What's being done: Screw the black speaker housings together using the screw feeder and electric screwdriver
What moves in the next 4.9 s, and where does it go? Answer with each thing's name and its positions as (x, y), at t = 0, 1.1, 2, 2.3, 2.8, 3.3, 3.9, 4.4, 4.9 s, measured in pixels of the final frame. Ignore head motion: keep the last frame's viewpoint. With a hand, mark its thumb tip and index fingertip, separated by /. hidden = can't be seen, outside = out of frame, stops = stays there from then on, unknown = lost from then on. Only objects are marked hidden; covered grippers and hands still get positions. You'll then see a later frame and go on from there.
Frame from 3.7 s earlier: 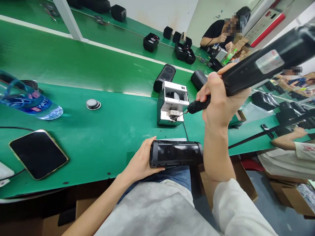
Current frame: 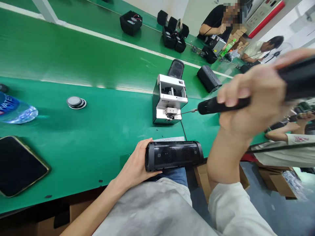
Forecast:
black electric screwdriver: (261, 90) (242, 117) (223, 117) (226, 116) (251, 123) (250, 61) (269, 117) (251, 122) (242, 125)
right hand: (247, 62)/(272, 69) (236, 89)/(260, 93) (183, 125)/(201, 121) (178, 130)/(196, 125) (212, 126)/(234, 105) (209, 52)/(219, 65) (263, 99)/(283, 95) (215, 121)/(230, 118) (213, 125)/(228, 124)

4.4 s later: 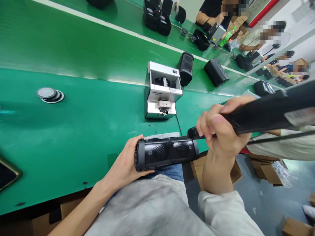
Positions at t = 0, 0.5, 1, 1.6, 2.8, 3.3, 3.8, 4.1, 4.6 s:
black electric screwdriver: (256, 116) (244, 120) hidden (269, 17) outside (258, 124) (300, 118) hidden (290, 20)
black speaker housing: (166, 152) (168, 151) (167, 152) (167, 152) (165, 152) (162, 152) (159, 151) (165, 152) (167, 152)
right hand: (211, 115)/(230, 111) (208, 120)/(227, 119) unknown

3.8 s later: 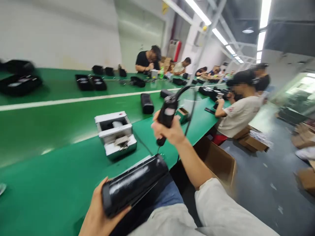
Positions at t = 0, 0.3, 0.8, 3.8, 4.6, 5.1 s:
black electric screwdriver: (166, 118) (145, 98) (126, 94) (130, 122) (121, 111) (126, 111)
black speaker housing: (135, 185) (140, 181) (140, 181) (136, 180) stops
left hand: (124, 200)/(108, 178) (128, 202)/(109, 177) (130, 204)/(110, 177) (133, 204)/(105, 177) stops
right hand: (152, 123)/(157, 119) (120, 102)/(135, 99) (96, 102)/(113, 103) (117, 110)/(136, 101) (111, 112)/(114, 108) (109, 108)/(121, 111)

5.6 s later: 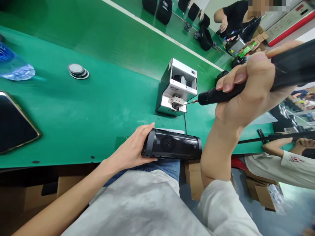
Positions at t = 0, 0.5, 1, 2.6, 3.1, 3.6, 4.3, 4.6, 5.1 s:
black electric screwdriver: (261, 79) (280, 82) (303, 86) (307, 65) (289, 135) hidden hidden outside (308, 60)

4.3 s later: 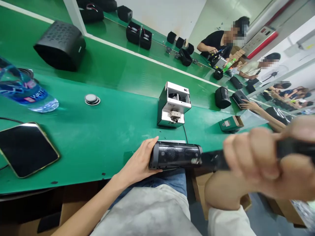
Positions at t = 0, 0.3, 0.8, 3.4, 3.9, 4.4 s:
black electric screwdriver: (261, 156) (256, 80) (247, 86) (278, 124) (268, 81) (238, 81)
right hand: (268, 155)/(289, 140) (221, 73)/(230, 78) (221, 76)/(222, 85) (282, 99)/(303, 102) (231, 67)/(233, 80) (215, 74)/(217, 83)

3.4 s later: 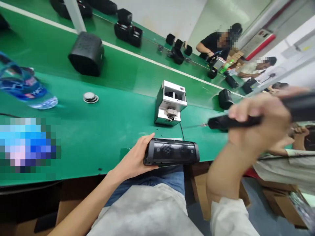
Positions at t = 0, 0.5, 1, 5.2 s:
black electric screwdriver: (263, 115) (253, 74) (227, 77) (203, 144)
black speaker housing: (172, 152) (172, 152) (173, 153) (173, 77)
black speaker housing: (87, 54) (87, 54) (87, 54) (115, 50)
left hand: (155, 164)/(154, 134) (155, 164)/(154, 134) (155, 163)/(154, 133) (122, 48)/(122, 67)
right hand: (265, 91)/(285, 94) (218, 62)/(222, 75) (206, 70)/(209, 79) (209, 136)/(204, 139)

